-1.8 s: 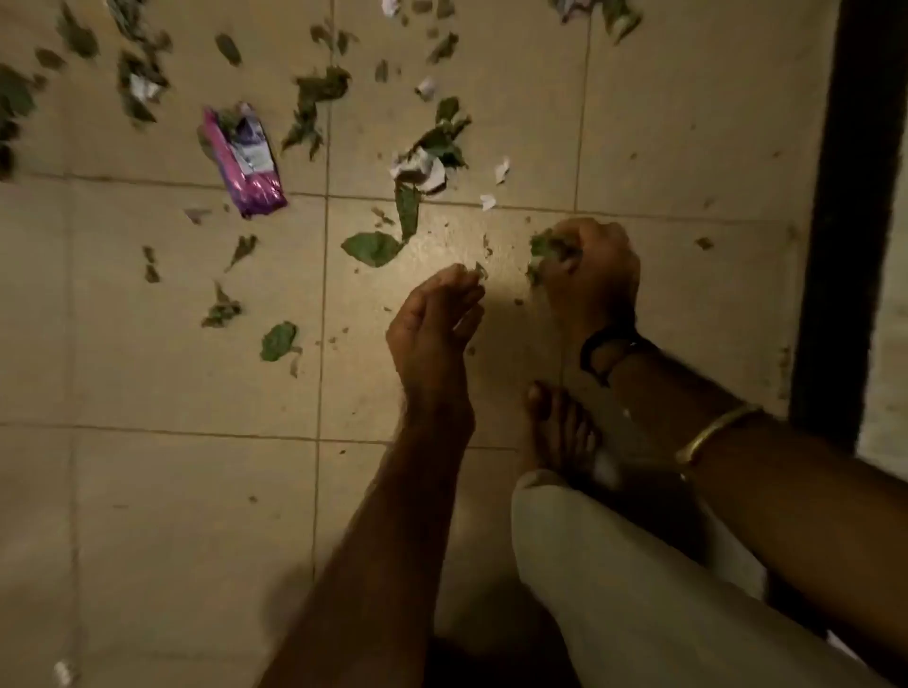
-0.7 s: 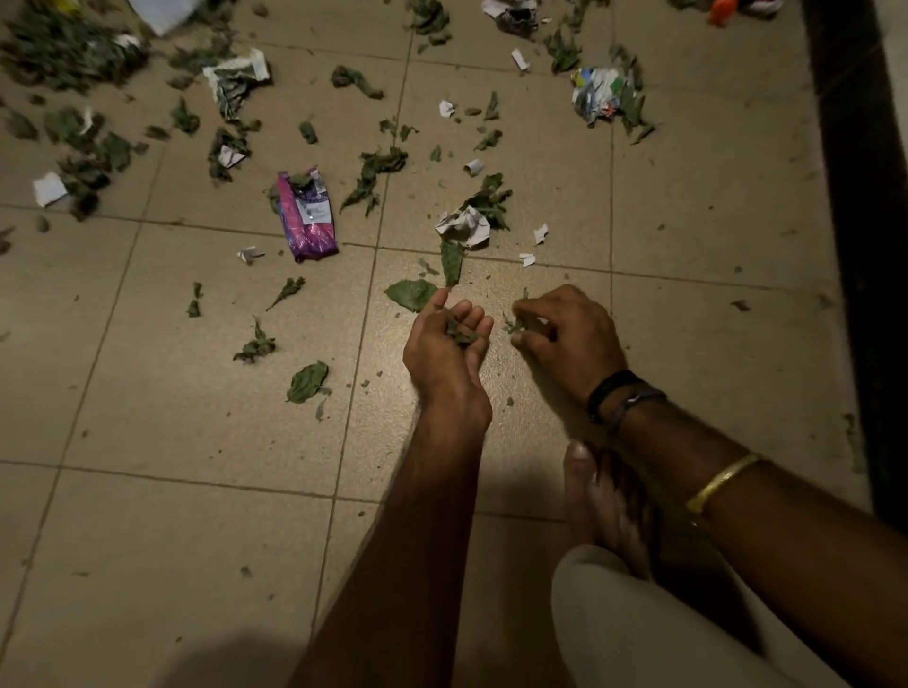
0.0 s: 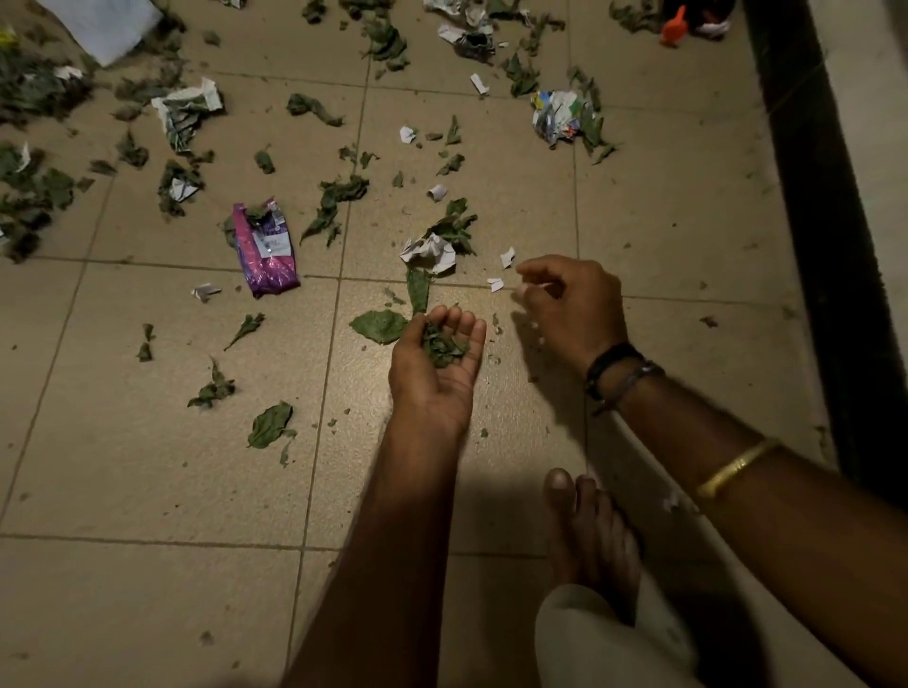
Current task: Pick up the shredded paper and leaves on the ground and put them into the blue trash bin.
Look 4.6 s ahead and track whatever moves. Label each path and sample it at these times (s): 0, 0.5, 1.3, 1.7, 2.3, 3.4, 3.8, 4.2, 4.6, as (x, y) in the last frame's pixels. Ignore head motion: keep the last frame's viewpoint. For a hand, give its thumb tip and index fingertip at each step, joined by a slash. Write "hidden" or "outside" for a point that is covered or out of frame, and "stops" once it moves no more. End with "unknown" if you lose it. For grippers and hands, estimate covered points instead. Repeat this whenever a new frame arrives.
handful of leaves and paper scraps: (443, 345) (425, 351) (378, 344) (378, 343) (349, 360) (395, 317) (366, 274) (364, 296) (351, 314)
crumpled white paper: (428, 254) (428, 254) (421, 262) (405, 292) (395, 370) hidden hidden hidden hidden
left hand: (436, 316)/(453, 315) (425, 320)/(438, 311) (370, 312)/(381, 302) (369, 307)/(377, 299) (348, 329)/(363, 322) (376, 272)/(397, 270) (367, 241)/(365, 240) (359, 263)/(361, 259) (332, 268)/(346, 264)
right hand: (525, 278)/(521, 260) (502, 301)/(489, 305) (429, 251)/(445, 241) (429, 278)/(436, 260) (339, 362)/(334, 342) (387, 287)/(382, 282) (445, 178)/(444, 150) (442, 213)/(435, 218) (337, 284)/(333, 278)

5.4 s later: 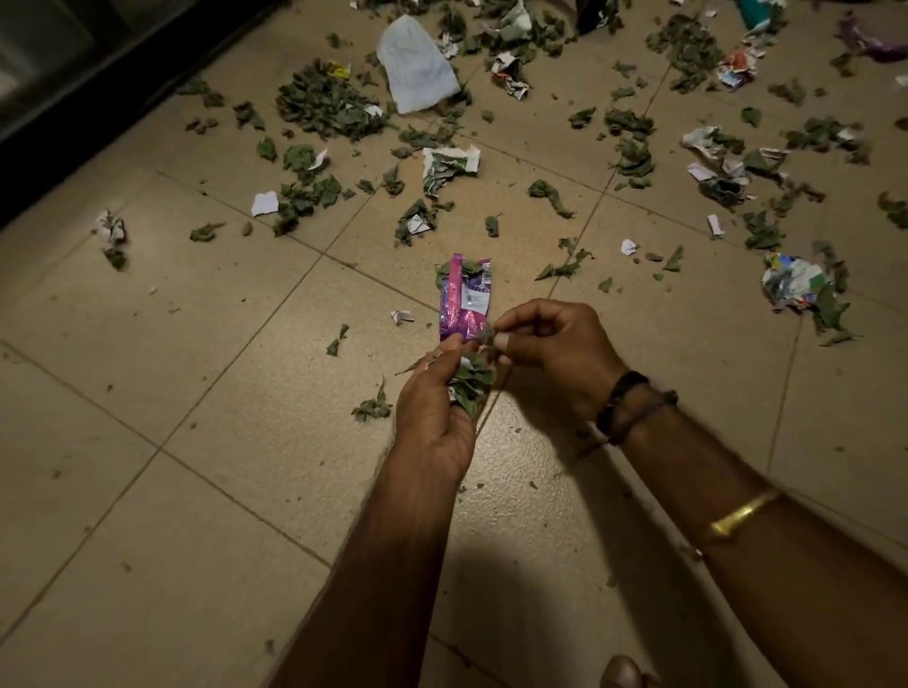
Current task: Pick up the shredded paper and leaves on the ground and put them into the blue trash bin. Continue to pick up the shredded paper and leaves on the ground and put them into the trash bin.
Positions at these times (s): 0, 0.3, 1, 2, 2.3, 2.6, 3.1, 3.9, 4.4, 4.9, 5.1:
handful of leaves and paper scraps: (471, 383) (458, 385) (436, 371) outside hidden hidden hidden outside stops
pink and purple wrapper: (465, 298) (465, 298) (471, 334) hidden hidden hidden hidden outside stops
left hand: (470, 348)/(473, 340) (454, 349)/(461, 345) (424, 347)/(425, 340) unknown
right hand: (509, 348)/(503, 335) (465, 351)/(467, 337) (475, 344)/(466, 339) unknown

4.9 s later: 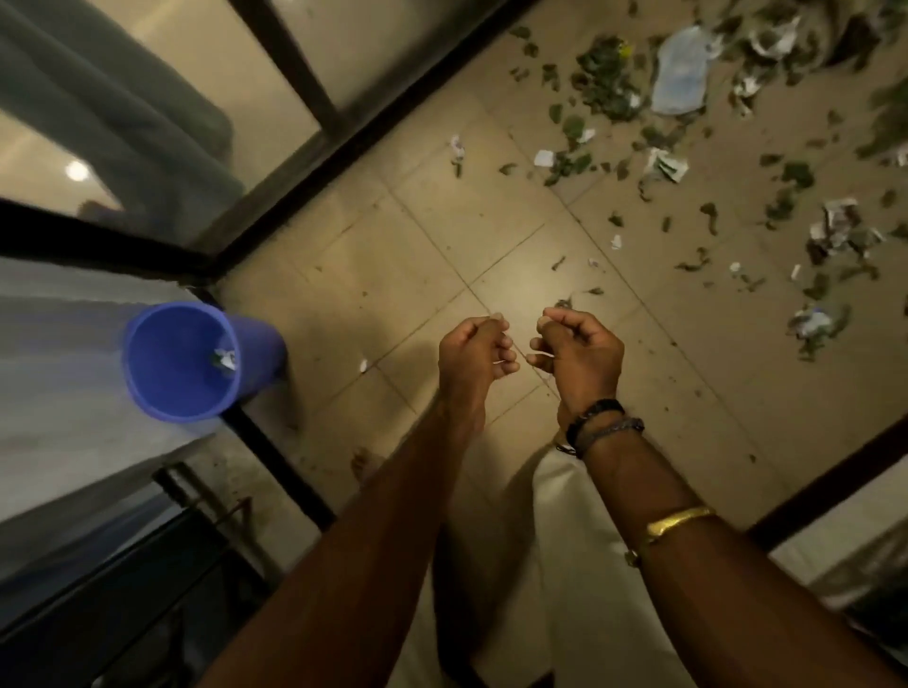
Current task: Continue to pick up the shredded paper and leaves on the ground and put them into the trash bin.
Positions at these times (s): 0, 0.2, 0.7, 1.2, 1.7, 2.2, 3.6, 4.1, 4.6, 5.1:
broad green leaf: (566, 337) (566, 337) (570, 335) (551, 322) (532, 310) hidden (459, 301) (240, 348) hidden hidden
left hand: (498, 325)/(509, 333) (573, 321)/(580, 321) (553, 335)/(552, 333) (557, 330)/(563, 332) (531, 308)/(537, 304) (555, 290)/(559, 287) (452, 296)/(460, 289) (215, 346)/(217, 336) (110, 347)/(115, 340) (301, 217)/(315, 216)
right hand: (542, 329)/(545, 319) (611, 323)/(614, 314) (569, 345)/(578, 332) (561, 333)/(568, 320) (563, 305)/(564, 298) (559, 292)/(562, 283) (482, 285)/(485, 271) (220, 333)/(218, 320) (147, 329)/(131, 313) (350, 226)/(352, 216)

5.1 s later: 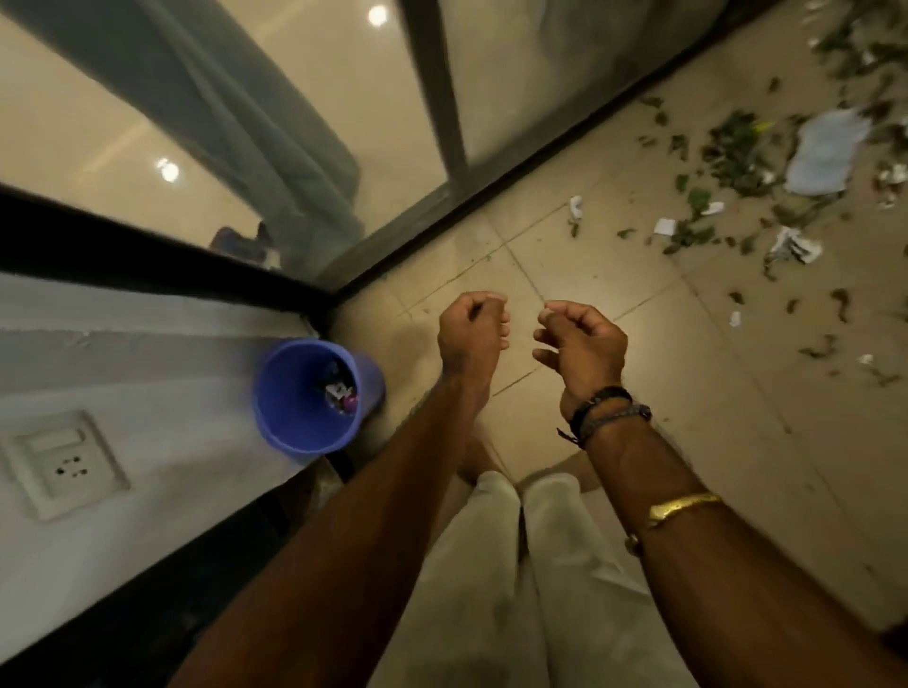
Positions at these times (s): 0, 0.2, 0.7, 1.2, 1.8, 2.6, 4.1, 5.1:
crumpled colorful printed paper: outside outside outside outside outside outside outside (897, 364)
left hand: (494, 304)/(505, 302) (645, 289)/(652, 292) outside outside outside outside outside outside
right hand: (543, 318)/(544, 308) (704, 317)/(707, 309) outside outside outside outside outside outside

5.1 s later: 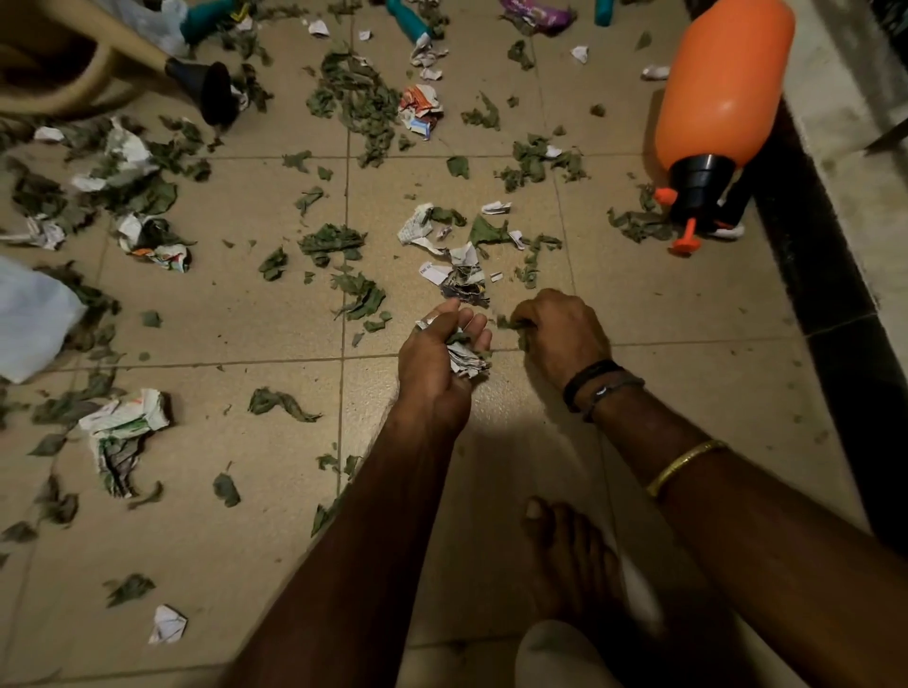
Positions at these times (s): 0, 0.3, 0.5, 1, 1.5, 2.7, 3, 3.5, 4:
crumpled colorful printed paper: (464, 353) (485, 354) (491, 346) (437, 336) (436, 339) (342, 239) hidden hidden hidden
crumpled newspaper pieces: (450, 260) (450, 260) (450, 260) (450, 260) (450, 260) outside hidden hidden hidden
small clump of green leaves: (516, 326) (498, 319) (487, 323) (434, 311) (430, 315) hidden hidden hidden hidden
left hand: (470, 316)/(467, 307) (488, 309)/(495, 300) (490, 303)/(497, 290) (438, 290)/(444, 292) (432, 292)/(434, 294) unknown
right hand: (533, 322)/(515, 322) (503, 308)/(503, 294) (495, 311)/(486, 296) (525, 280)/(519, 254) (511, 249)/(506, 237) unknown

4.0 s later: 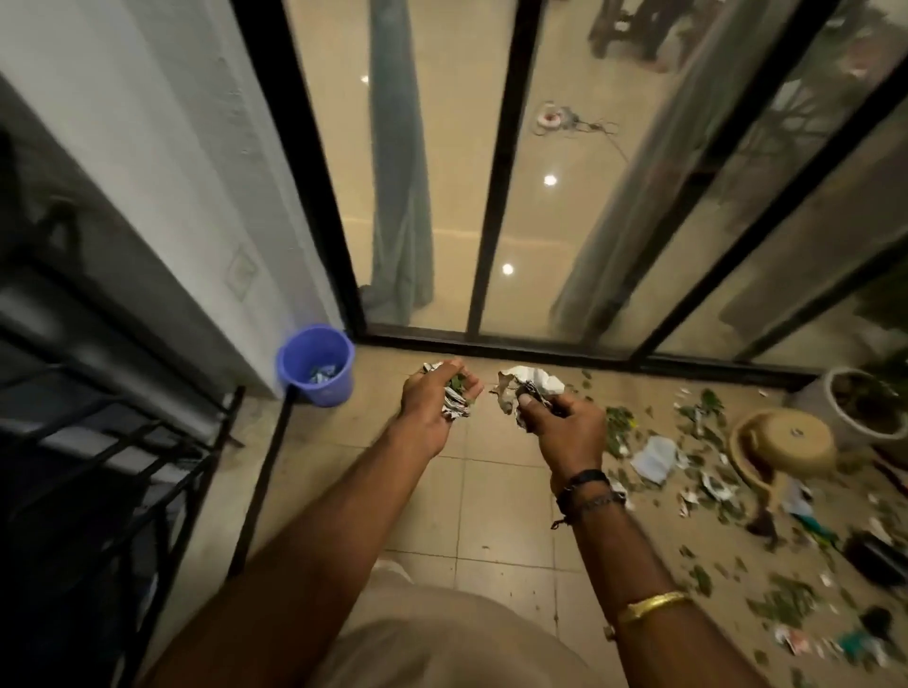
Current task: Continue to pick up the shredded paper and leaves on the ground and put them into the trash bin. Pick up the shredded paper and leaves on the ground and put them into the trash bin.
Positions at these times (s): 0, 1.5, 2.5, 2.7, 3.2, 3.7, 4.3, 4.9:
crumpled colorful printed paper: (453, 394) (306, 362) (322, 368) (322, 368) hidden hidden hidden hidden
crumpled newspaper pieces: (529, 387) (316, 342) (333, 359) (333, 359) hidden hidden hidden hidden
small white paper strip: (669, 648) (669, 648) (669, 648) (669, 648) (669, 648) (669, 648) (669, 648) (628, 588)
left hand: (465, 367)/(463, 367) (300, 320)/(296, 333) (412, 337)/(416, 343) (462, 359)/(464, 363) (578, 421)/(582, 425) (664, 501)/(659, 507) (640, 575)/(639, 580) (642, 585)/(642, 600)
right hand: (522, 402)/(528, 394) (302, 334)/(307, 333) (424, 351)/(428, 349) (474, 373)/(478, 371) (589, 443)/(593, 443) (668, 549)/(674, 548) (660, 631)/(668, 642) (636, 588)/(640, 586)

